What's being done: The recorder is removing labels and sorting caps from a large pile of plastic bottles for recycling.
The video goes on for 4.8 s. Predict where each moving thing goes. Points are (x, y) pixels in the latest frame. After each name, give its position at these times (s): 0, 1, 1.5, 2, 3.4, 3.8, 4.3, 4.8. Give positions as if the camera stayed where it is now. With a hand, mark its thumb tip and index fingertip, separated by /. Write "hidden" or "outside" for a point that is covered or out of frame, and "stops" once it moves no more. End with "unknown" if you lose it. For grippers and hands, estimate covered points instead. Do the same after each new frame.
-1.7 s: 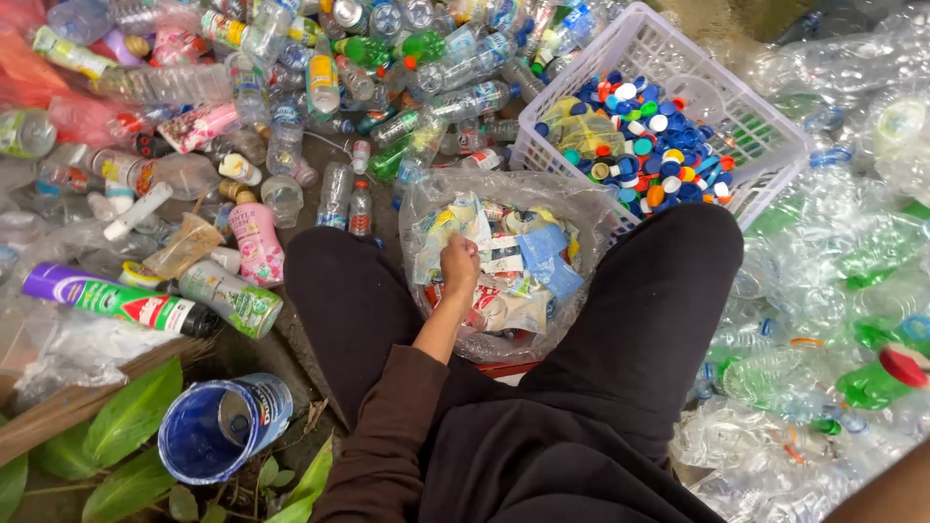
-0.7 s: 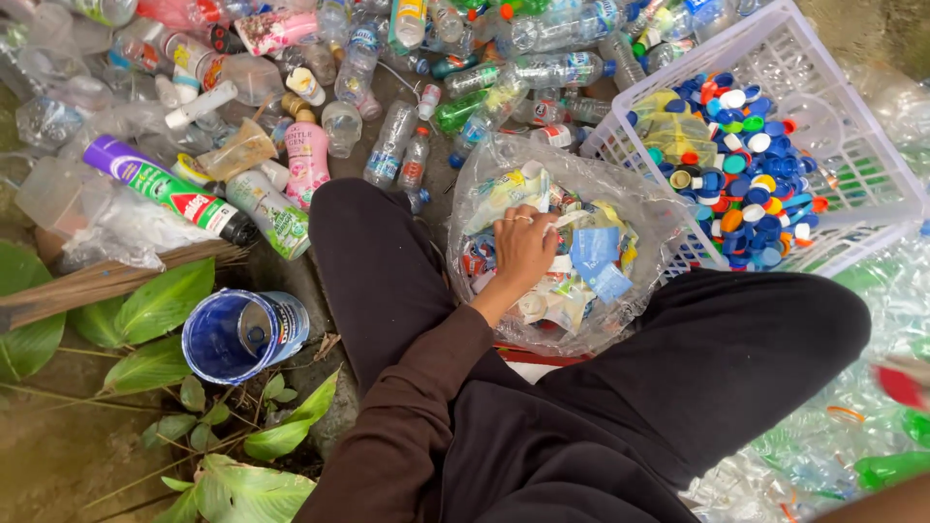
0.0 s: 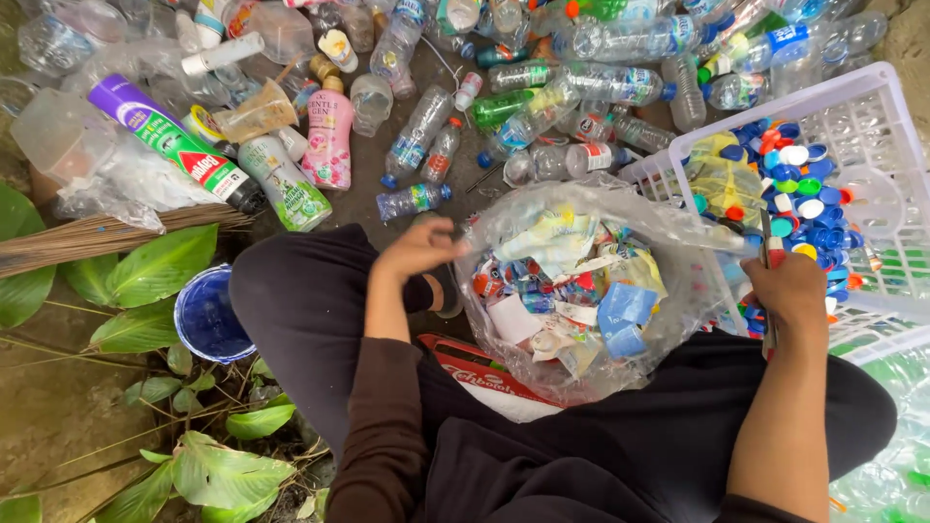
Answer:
red and white utility knife: (770, 276) (800, 230) (708, 286) (620, 344) (619, 360) (616, 371) (614, 364) (633, 353)
small clear water bottle: (414, 200) (448, 160) (590, 208) (587, 279) (589, 287) (586, 284) (587, 286) (593, 293)
blue and green bottle label: (424, 198) (517, 193) (599, 189) (596, 273) (597, 284) stops
left hand: (460, 252)/(447, 229) (465, 166)/(429, 160) (637, 199)/(597, 170) (590, 248)/(587, 238) (598, 266)/(595, 244) (581, 253)/(591, 235) (582, 257)/(589, 238) (620, 295)/(589, 235)
right hand: (751, 263)/(762, 286) (837, 203)/(810, 200) (720, 266)/(729, 243) (616, 340)/(629, 317) (617, 343)/(620, 329) (609, 361)/(621, 349) (609, 352)/(618, 339) (606, 343)/(627, 349)

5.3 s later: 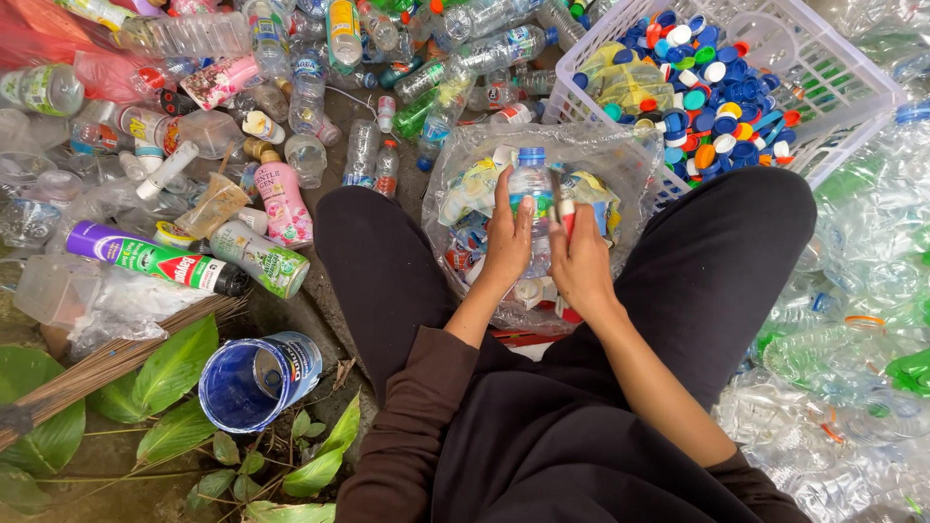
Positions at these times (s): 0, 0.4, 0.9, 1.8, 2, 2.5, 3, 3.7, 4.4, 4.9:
red and white utility knife: (564, 232) (561, 271) (565, 267) hidden hidden hidden hidden hidden (570, 240) (586, 250)
small clear water bottle: (530, 212) (520, 205) (521, 203) (517, 202) (515, 200) (521, 205) (509, 209) (491, 198) (505, 201) (540, 203)
blue and green bottle label: (530, 202) (522, 197) (523, 194) (514, 191) (513, 190) (519, 192) (544, 186) (549, 195) hidden hidden
left hand: (528, 195)/(511, 160) (516, 187)/(500, 151) (518, 188)/(503, 152) (529, 190)/(494, 171) (523, 188)/(497, 174) (526, 192)/(506, 179) (516, 198)/(509, 185) (487, 194)/(485, 163) (529, 186)/(509, 183) (536, 183)/(534, 172)
right hand: (559, 222)/(563, 223) (553, 268)/(558, 262) (553, 264)/(561, 259) (561, 256)/(567, 234) (562, 253)/(569, 227) (553, 227)/(546, 183) (579, 207)/(576, 168) (576, 217)/(575, 192) (532, 253)/(543, 227) (552, 249)/(567, 253)

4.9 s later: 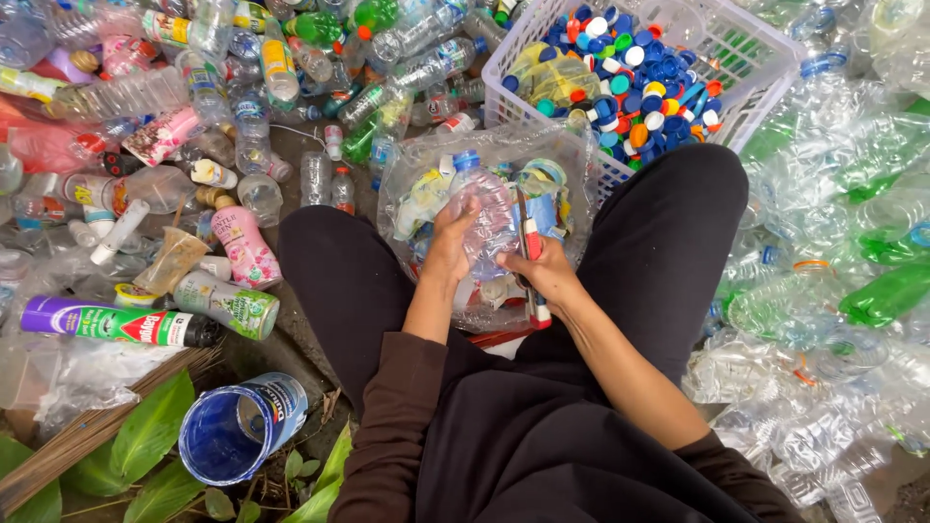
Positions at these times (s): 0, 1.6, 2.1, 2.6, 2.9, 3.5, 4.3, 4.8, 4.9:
red and white utility knife: (532, 254) hidden hidden hidden (610, 153) (543, 275) (520, 259) (492, 257) (489, 258)
large clear Aqua bottle: (387, 137) (387, 137) (391, 151) (363, 39) (524, 157) (468, 227) (483, 231) (465, 232) (462, 232)
blue Aqua bottle label: hidden (376, 144) (379, 90) (383, 6) (550, 120) (455, 205) (474, 211) (452, 217) (449, 217)
blue bottle cap: hidden (357, 165) (357, 165) outside (616, 61) (422, 142) (458, 141) (433, 148) (426, 150)
left hand: (475, 198)/(473, 188) (327, 128)/(316, 133) (414, 132)/(372, 110) (324, 40)/(288, 55) (447, 192)/(450, 186) (425, 194)/(433, 187) (460, 216)/(462, 203) (452, 209)/(443, 187) (442, 206)/(435, 185)

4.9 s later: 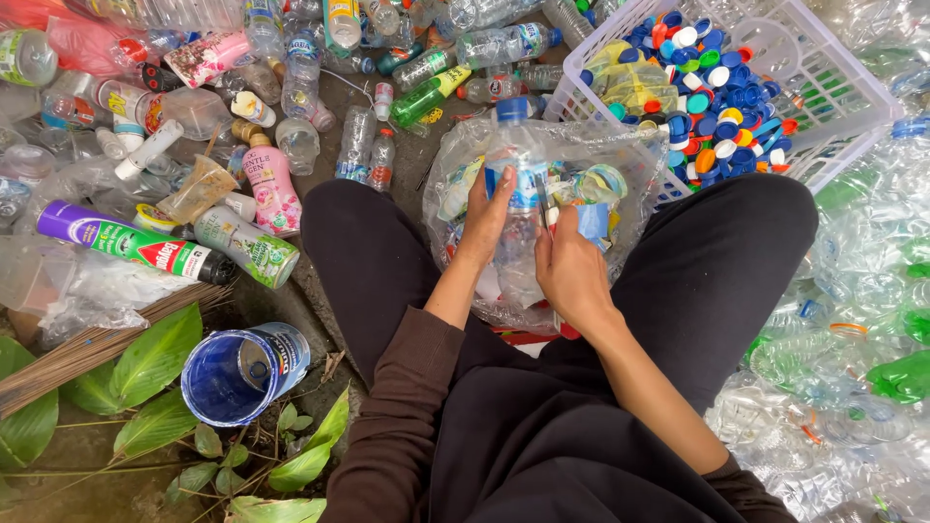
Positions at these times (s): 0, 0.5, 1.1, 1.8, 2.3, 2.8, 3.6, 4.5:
red and white utility knife: (552, 232) (574, 266) (574, 275) (580, 216) (601, 200) (652, 180) (631, 180) (724, 138)
large clear Aqua bottle: (516, 203) (520, 204) (521, 206) (526, 209) (534, 216) (488, 210) (526, 208) (548, 235)
blue Aqua bottle label: (516, 185) (523, 185) (524, 192) (532, 193) (538, 190) (572, 178) (585, 202) hidden
blue bottle cap: (511, 110) (518, 109) (522, 115) (535, 115) (541, 121) (493, 101) (568, 127) (715, 99)
left hand: (513, 172)/(507, 149) (514, 172)/(504, 147) (512, 174)/(512, 152) (514, 176)/(512, 152) (547, 204)/(517, 168) (453, 191)/(510, 180) (559, 225)/(532, 168) (548, 228)/(555, 203)
right hand: (541, 232)/(554, 230) (560, 250)/(573, 249) (561, 265)/(574, 262) (543, 229)/(569, 213) (582, 197)/(593, 226) (630, 185)/(636, 201) (594, 170)/(595, 176) (720, 106)/(724, 85)

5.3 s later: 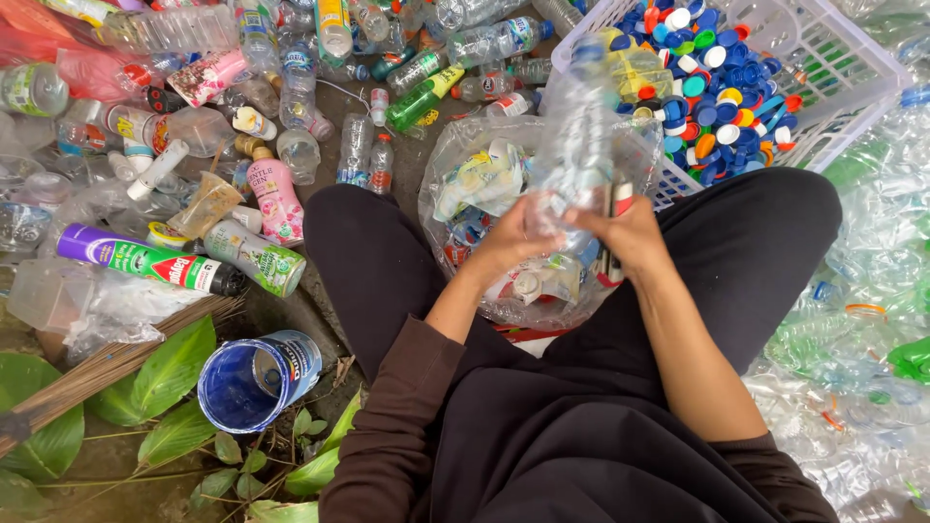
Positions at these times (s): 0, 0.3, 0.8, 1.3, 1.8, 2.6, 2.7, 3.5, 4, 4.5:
red and white utility knife: (616, 225) (600, 214) (596, 223) (591, 220) (583, 214) (593, 219) (591, 219) (592, 208) (605, 197) (606, 214)
large clear Aqua bottle: (574, 145) (561, 149) (535, 175) (533, 218) (538, 239) (541, 235) (541, 235) (547, 191) (566, 188) (558, 157)
left hand: (560, 230)/(538, 187) (545, 215)/(541, 204) (538, 212)/(529, 205) (532, 198)/(511, 173) (538, 207)/(528, 183) (536, 207)/(534, 198) (533, 203)/(533, 197) (528, 206)/(528, 213) (550, 215)/(548, 212) (544, 214)/(542, 214)
right hand: (567, 222)/(584, 213) (562, 210)/(574, 209) (560, 217)/(572, 215) (549, 227)/(561, 213) (548, 228)/(561, 227) (551, 218)/(564, 215) (549, 220)/(562, 216) (551, 210)/(568, 211) (568, 191)/(581, 200) (564, 209)/(578, 215)

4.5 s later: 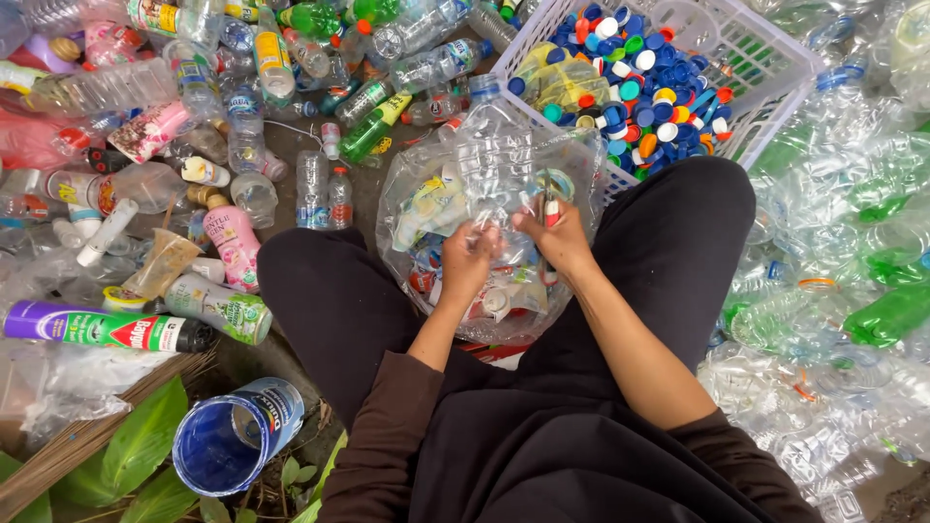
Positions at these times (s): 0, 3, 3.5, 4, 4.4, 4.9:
red and white utility knife: (551, 221) hidden hidden (647, 152) (606, 161) (648, 176)
large clear Aqua bottle: (312, 190) (311, 177) (304, 177) (288, 68) (456, 170) (552, 219)
left hand: (493, 227)/(491, 227) (363, 211)/(345, 229) (351, 196)/(327, 217) (365, 96)/(360, 96) (458, 222)/(438, 192) (514, 273)/(497, 212)

